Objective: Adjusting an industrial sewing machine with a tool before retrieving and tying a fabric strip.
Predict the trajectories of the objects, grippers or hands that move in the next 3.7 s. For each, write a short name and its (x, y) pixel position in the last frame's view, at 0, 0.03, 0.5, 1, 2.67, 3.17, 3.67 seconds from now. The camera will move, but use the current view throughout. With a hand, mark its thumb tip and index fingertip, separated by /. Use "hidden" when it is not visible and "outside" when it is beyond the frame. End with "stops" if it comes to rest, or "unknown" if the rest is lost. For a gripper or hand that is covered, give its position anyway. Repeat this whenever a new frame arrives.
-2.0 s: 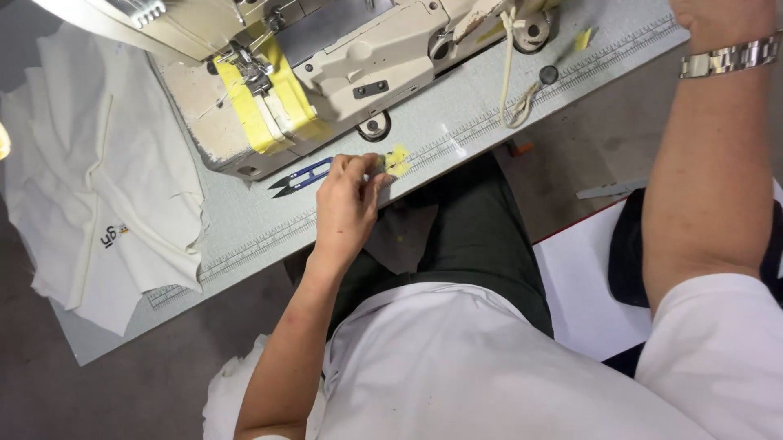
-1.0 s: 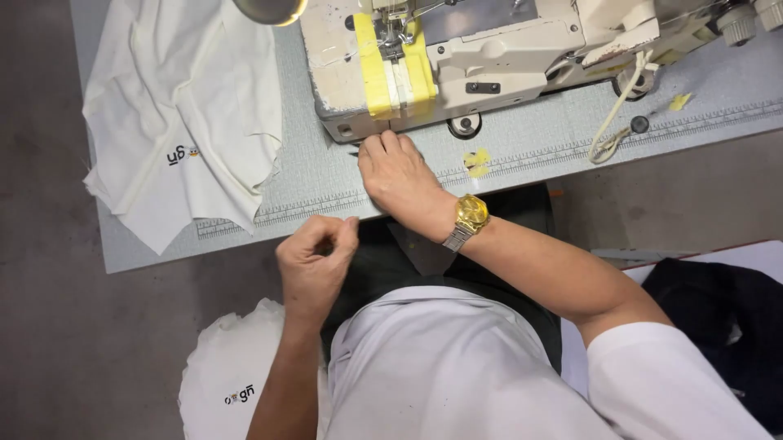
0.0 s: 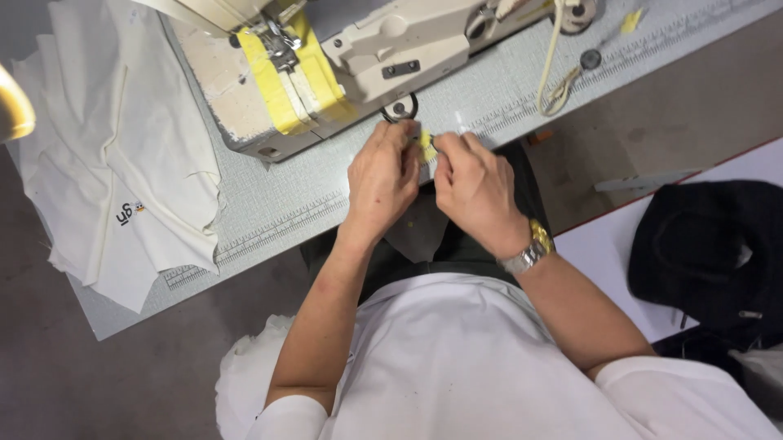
blue thread snips: (434, 143) (437, 148) (469, 159) (441, 164) hidden (490, 230) (510, 267)
small yellow tape scrap: (631, 21) (631, 21) (631, 21) (631, 21) hidden (489, 220) (503, 254)
left hand: (414, 151)/(416, 127) (416, 151)/(416, 127) (426, 142)/(417, 141) (402, 160)/(414, 138) unknown
right hand: (443, 156)/(437, 149) (442, 154)/(435, 148) (468, 168)/(466, 146) (446, 175)/(441, 161) (323, 33)/(325, 20) (495, 235)/(494, 220) (530, 277)/(532, 266)

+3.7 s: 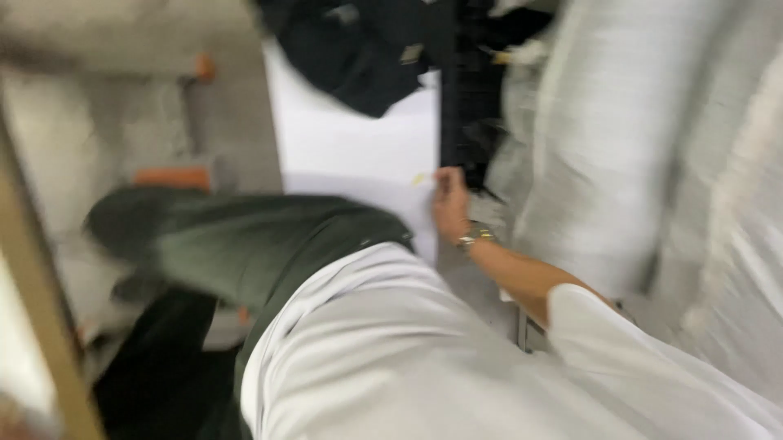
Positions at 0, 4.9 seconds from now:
left hand: (90, 355)/(40, 356) outside

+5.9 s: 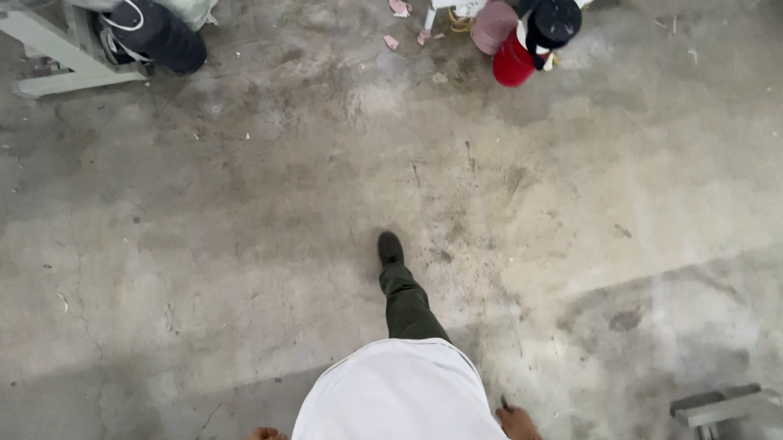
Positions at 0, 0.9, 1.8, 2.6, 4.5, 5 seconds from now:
blue thread snips: (505, 406) (451, 108) outside outside hidden outside
left hand: (290, 414)/(278, 415) (211, 118)/(214, 127) (247, 96)/(254, 99) outside unknown
right hand: (496, 408)/(499, 420) (445, 116)/(438, 119) outside outside outside outside

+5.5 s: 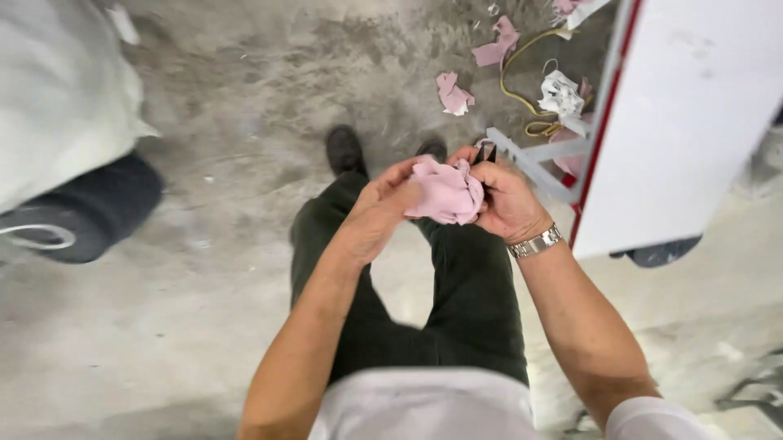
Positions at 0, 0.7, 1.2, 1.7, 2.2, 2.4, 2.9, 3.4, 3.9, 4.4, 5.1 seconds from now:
blue thread snips: (486, 165) outside outside outside outside outside outside outside outside outside outside
pink fabric strip: (443, 192) outside outside outside outside outside outside outside outside outside outside
left hand: (421, 184)/(426, 161) outside outside outside outside outside outside outside outside outside outside
right hand: (467, 171)/(454, 163) outside outside outside outside outside outside outside outside outside outside

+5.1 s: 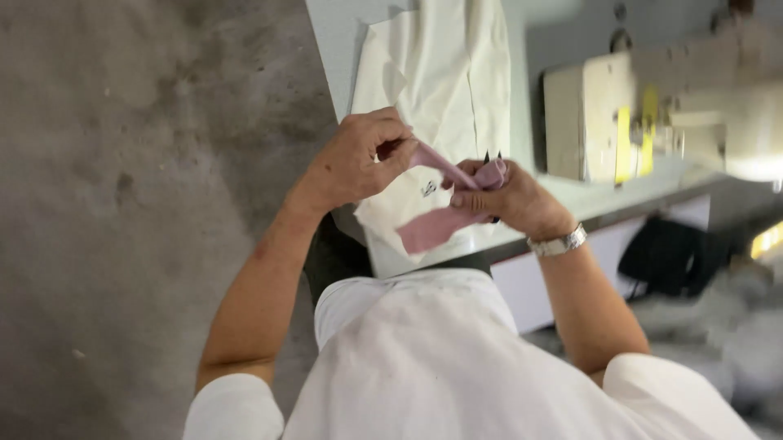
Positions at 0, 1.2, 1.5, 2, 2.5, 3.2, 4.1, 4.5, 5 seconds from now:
blue thread snips: (493, 171) (621, 272) (686, 291) (715, 259) (666, 242) (669, 247) (652, 212) (684, 187) (672, 190)
pink fabric strip: (453, 189) (595, 298) (673, 309) (668, 248) (641, 251) (658, 260) (639, 204) (643, 179) (630, 175)
left hand: (414, 147)/(413, 157) (622, 287)/(604, 296) (690, 306)/(696, 301) (648, 223)/(653, 211) (647, 227)/(648, 223) (697, 247)/(693, 249) (652, 179)/(651, 173) (632, 145)/(628, 145) (608, 113)/(609, 117)
right hand: (446, 207)/(455, 204) (595, 286)/(599, 256) (671, 299)/(667, 292) (701, 256)/(692, 259) (652, 240)/(639, 246) (651, 252)/(641, 250) (634, 212)/(635, 213) (660, 187)/(657, 197) (656, 184)/(646, 189)

